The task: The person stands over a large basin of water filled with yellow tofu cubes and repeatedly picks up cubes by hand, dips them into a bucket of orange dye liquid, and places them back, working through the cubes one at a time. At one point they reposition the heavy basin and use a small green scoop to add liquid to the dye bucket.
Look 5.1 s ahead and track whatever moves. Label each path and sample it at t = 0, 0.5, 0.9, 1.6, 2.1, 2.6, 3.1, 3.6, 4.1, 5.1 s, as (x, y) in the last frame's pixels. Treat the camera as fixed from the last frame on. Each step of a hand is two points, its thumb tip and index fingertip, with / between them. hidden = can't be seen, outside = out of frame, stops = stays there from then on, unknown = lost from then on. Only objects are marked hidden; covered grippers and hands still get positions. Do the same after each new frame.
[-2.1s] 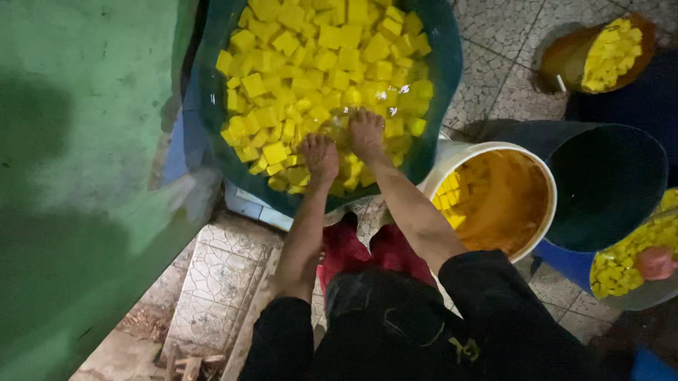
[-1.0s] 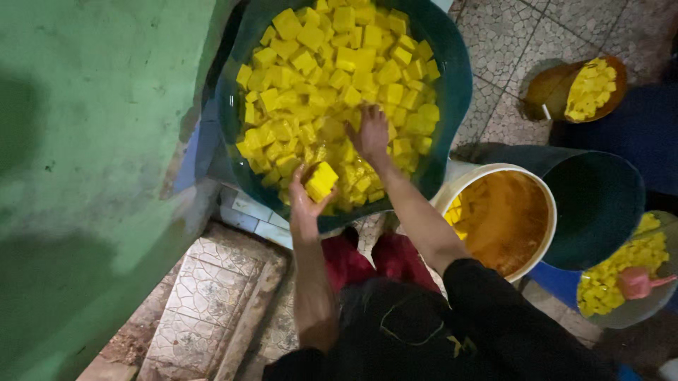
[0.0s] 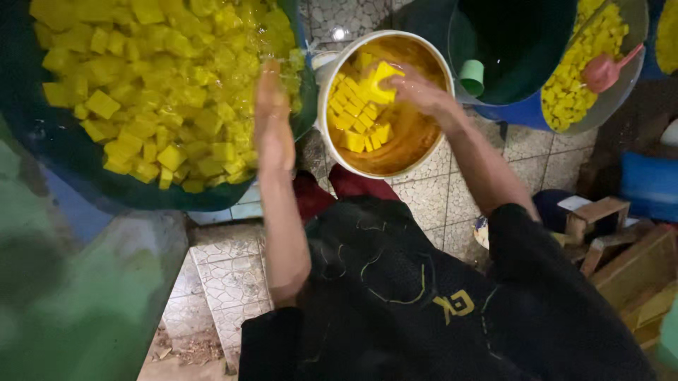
stack of yellow tofu cubes: hidden hidden hidden (186, 156) (161, 164) (173, 176) (320, 124) (369, 64) hidden hidden
left hand: (273, 97)/(265, 66) (203, 146)/(194, 146) (220, 133)/(200, 121) (147, 149)/(160, 137) (135, 163)/(134, 144) (146, 179)/(141, 160) (263, 135)/(277, 106) (247, 165)/(237, 149) (205, 100)/(174, 102) (171, 132)/(176, 119)
right hand: (369, 90)/(364, 63) (373, 103)/(378, 84) (185, 115)/(183, 93) (134, 134)/(135, 109) (120, 161)/(107, 132) (140, 159)/(125, 134) (313, 125)/(301, 91) (367, 81)/(350, 64) (210, 84)/(230, 85) (152, 78)/(138, 39)

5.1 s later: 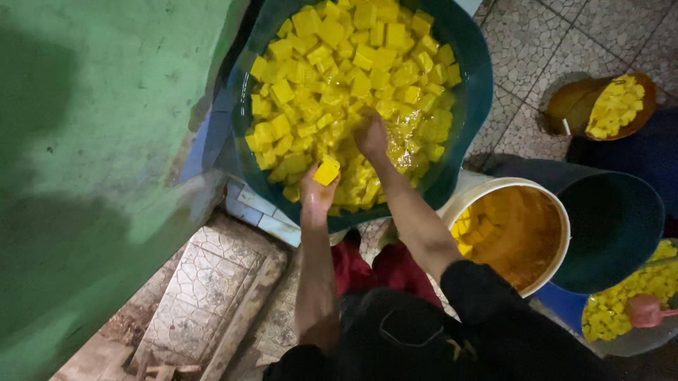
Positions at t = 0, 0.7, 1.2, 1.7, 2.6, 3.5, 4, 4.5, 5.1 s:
stack of yellow tofu cubes: (326, 170) (349, 183) (367, 169) (479, 201) hidden hidden hidden hidden hidden
stack of yellow tofu cubes: hidden hidden hidden hidden hidden (327, 177) (318, 175) (322, 202) (388, 203)
left hand: (313, 150)/(324, 143) (339, 164)/(347, 155) (323, 154)/(349, 140) (470, 178)/(481, 161) (349, 162)/(345, 153) (305, 162)/(318, 154) (292, 163)/(302, 154) (294, 189)/(300, 180) (364, 192)/(386, 177)
right hand: (344, 113)/(358, 85) (376, 125)/(376, 102) (381, 196)/(388, 167) (482, 202)/(499, 174) (451, 174)/(464, 155) (315, 144)/(326, 129) (310, 186)/(319, 162) (320, 198)/(325, 177) (392, 219)/(412, 174)

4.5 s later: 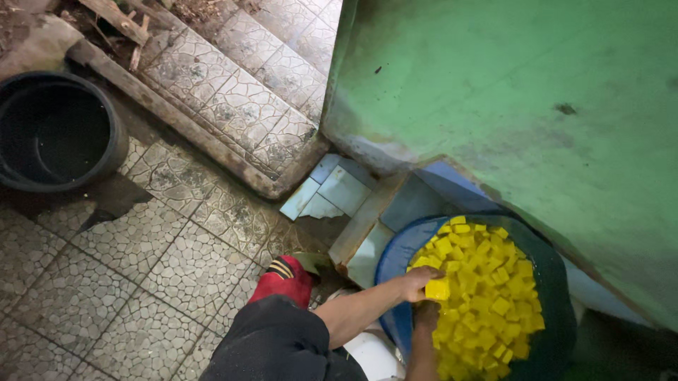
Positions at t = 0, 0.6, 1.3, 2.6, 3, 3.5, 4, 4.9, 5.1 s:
stack of yellow tofu cubes: (438, 288) (445, 349) outside hidden hidden hidden hidden hidden hidden
stack of yellow tofu cubes: hidden hidden hidden (433, 345) outside outside hidden hidden hidden
left hand: (455, 268)/(461, 274) (459, 329)/(462, 346) (432, 343)/(433, 336) (449, 336)/(450, 342) (422, 357)/(418, 355) (404, 312)/(404, 313) (429, 323)/(434, 305) (458, 273)/(459, 287) (457, 279)/(453, 286)
right hand: (426, 281)/(442, 287) (437, 354)/(469, 371) outside (424, 342)/(440, 352) outside (385, 376)/(400, 371) (469, 340)/(482, 348) (451, 296)/(458, 305) (468, 303)/(474, 317)

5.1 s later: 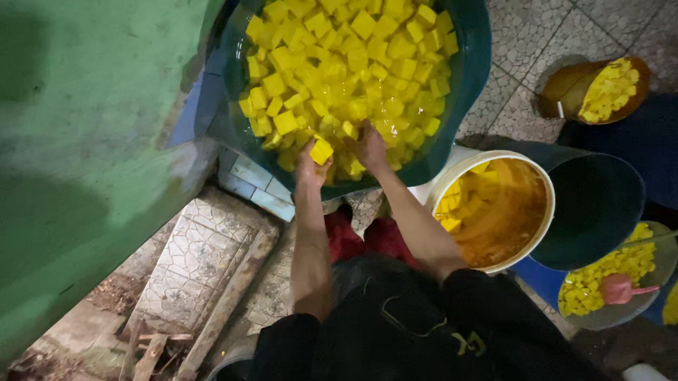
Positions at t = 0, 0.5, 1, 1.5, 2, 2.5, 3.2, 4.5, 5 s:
stack of yellow tofu cubes: (321, 151) (324, 146) (310, 141) (296, 129) (291, 152) (313, 153) (414, 190) hidden hidden
left hand: (309, 120)/(320, 120) (300, 127)/(315, 120) (293, 123)/(300, 115) (302, 120)/(289, 114) (268, 137)/(280, 126) (290, 134)/(302, 122) (397, 171)/(410, 157) (357, 128)/(352, 122) outside
right hand: (333, 131)/(350, 116) (376, 101)/(390, 83) (373, 96)/(383, 82) (324, 130)/(327, 109) (327, 137)/(327, 116) (354, 118)/(369, 100) (416, 193)/(424, 167) (475, 168)/(481, 154) (494, 205)/(498, 196)

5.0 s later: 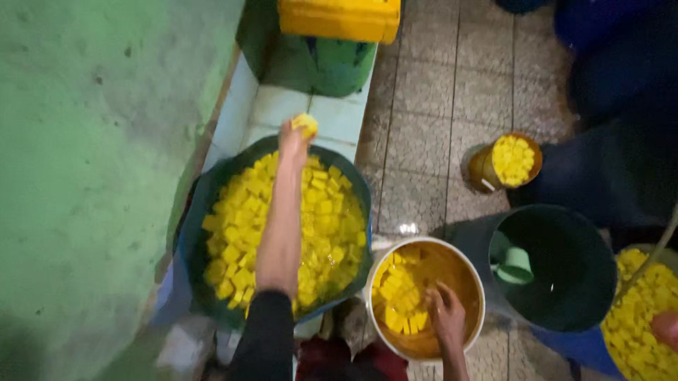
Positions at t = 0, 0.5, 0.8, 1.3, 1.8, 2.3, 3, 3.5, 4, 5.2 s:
stack of yellow tofu cubes: hidden hidden hidden hidden (280, 276) (271, 286) (247, 299) (236, 310) (248, 296) hidden
left hand: (307, 113)/(304, 101) (303, 168)/(297, 165) (300, 278)/(290, 265) (293, 280)/(286, 270) (278, 265)/(277, 262) (258, 272)/(268, 265) (239, 289)/(244, 281) (206, 314)/(223, 293) (229, 297)/(236, 279) (279, 271)/(275, 272)
right hand: (433, 291)/(435, 282) (404, 281)/(405, 272) (299, 258)/(303, 236) (300, 253)/(301, 233) (286, 260)/(289, 243) (292, 241)/(281, 230) (239, 268)/(223, 255) (217, 289)/(200, 273) (258, 270)/(264, 255) (387, 275)/(404, 259)

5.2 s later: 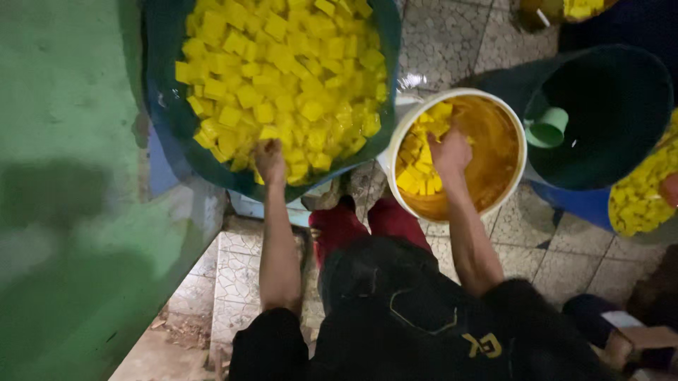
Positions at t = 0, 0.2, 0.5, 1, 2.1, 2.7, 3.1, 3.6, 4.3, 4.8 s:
stack of yellow tofu cubes: hidden hidden hidden (270, 157) (435, 145) hidden hidden hidden hidden hidden
stack of yellow tofu cubes: hidden hidden hidden hidden hidden (288, 129) (253, 131) (252, 126) (276, 142) (437, 154)
left hand: (282, 126)/(277, 126) (300, 128)/(280, 111) (303, 139)/(283, 118) (257, 145)/(263, 133) (286, 136)/(281, 134) (283, 110)/(267, 102) (228, 112)/(236, 103) (221, 115)/(232, 101) (249, 132)/(263, 115) (381, 137)/(384, 116)
right hand: (416, 129)/(439, 109) (341, 111)/(336, 89) (308, 113)/(312, 98) (283, 129)/(289, 111) (442, 119)/(450, 103) (301, 118)/(307, 96) (240, 88)/(239, 63) (238, 91)/(235, 61) (279, 144)/(262, 115) (435, 147)/(443, 133)

